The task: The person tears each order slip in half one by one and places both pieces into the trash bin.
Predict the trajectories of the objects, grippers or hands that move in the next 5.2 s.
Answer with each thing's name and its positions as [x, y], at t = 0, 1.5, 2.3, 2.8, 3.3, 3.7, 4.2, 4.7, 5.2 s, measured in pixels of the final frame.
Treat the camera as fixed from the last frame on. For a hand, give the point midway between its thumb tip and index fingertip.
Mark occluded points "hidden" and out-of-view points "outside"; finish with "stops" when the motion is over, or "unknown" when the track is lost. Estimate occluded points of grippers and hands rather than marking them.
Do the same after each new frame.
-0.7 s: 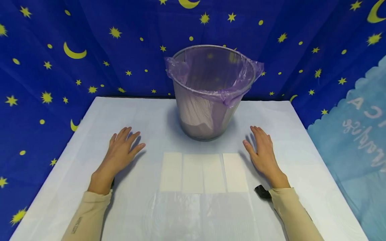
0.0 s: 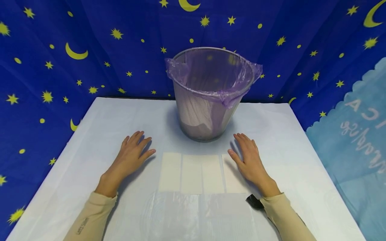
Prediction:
white paper order slip: [170, 172] [170, 172] [170, 176] [169, 174] [167, 166] [169, 151] [179, 147] [193, 155] [199, 163]
left hand: [150, 145] [167, 161] [165, 166] [165, 161] [160, 152] [157, 147] [165, 150] [176, 159] [185, 165]
right hand: [230, 143] [218, 151] [218, 152] [218, 152] [218, 153] [219, 152] [218, 151] [212, 153] [210, 162]

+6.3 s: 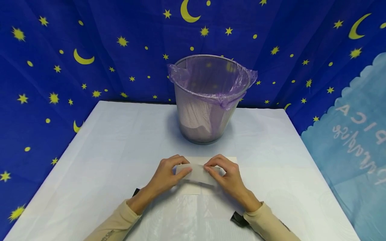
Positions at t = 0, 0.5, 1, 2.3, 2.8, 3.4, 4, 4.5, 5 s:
white paper order slip: [197, 174] [197, 182] [198, 184] [206, 171] [209, 158] [212, 142] [217, 122] [217, 94] [221, 73]
left hand: [190, 169] [193, 175] [196, 177] [205, 164] [207, 152] [210, 133] [215, 110] [216, 80] [220, 56]
right hand: [204, 168] [199, 175] [198, 176] [206, 165] [209, 152] [213, 135] [218, 112] [219, 81] [223, 58]

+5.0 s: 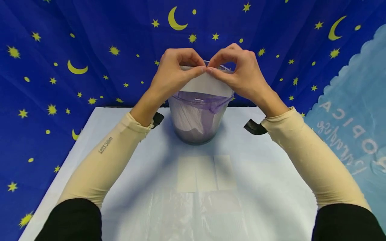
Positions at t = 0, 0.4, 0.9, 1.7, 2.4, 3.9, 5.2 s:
white paper order slip: [206, 82] [209, 75] [206, 69] [206, 66] [208, 68] [179, 74] hidden
left hand: [204, 67] [206, 60] [203, 55] [202, 51] [206, 58] [186, 61] [170, 63]
right hand: [207, 69] [209, 61] [205, 54] [206, 51] [210, 53] [226, 51] [247, 62]

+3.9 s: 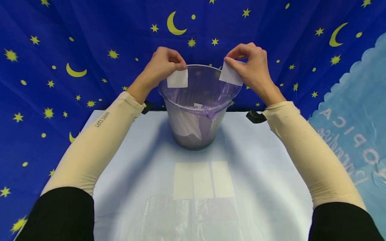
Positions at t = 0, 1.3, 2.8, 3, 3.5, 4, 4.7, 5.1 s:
left hand: [185, 66] [168, 68] [159, 103] [159, 108] [159, 121] [161, 129] [162, 137] [164, 139]
right hand: [224, 57] [246, 67] [246, 112] [243, 118] [238, 131] [233, 139] [232, 143] [230, 145]

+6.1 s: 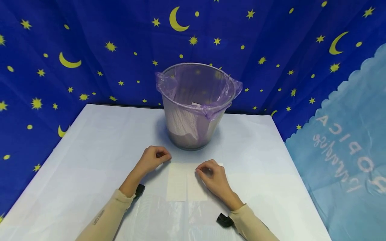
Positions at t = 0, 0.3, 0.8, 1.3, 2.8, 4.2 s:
white paper order slip: [177, 182] [177, 182] [177, 182] [177, 182] [176, 182] [183, 159]
left hand: [169, 158] [169, 158] [174, 168] [174, 170] [173, 170] [170, 158]

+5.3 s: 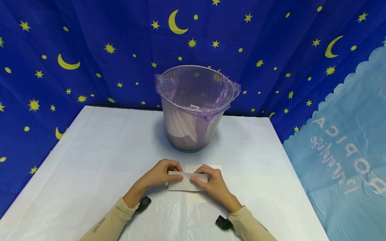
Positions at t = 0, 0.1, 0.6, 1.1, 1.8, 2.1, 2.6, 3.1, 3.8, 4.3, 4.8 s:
white paper order slip: [188, 181] [187, 183] [186, 187] [187, 188] [188, 188] [189, 187] [191, 177] [195, 162] [200, 137] [204, 113] [208, 86]
left hand: [181, 177] [182, 178] [185, 180] [187, 181] [188, 180] [188, 178] [190, 168] [194, 154] [199, 127] [204, 101] [207, 71]
right hand: [190, 179] [189, 180] [188, 182] [188, 183] [189, 180] [189, 178] [191, 169] [195, 154] [201, 128] [206, 101] [209, 71]

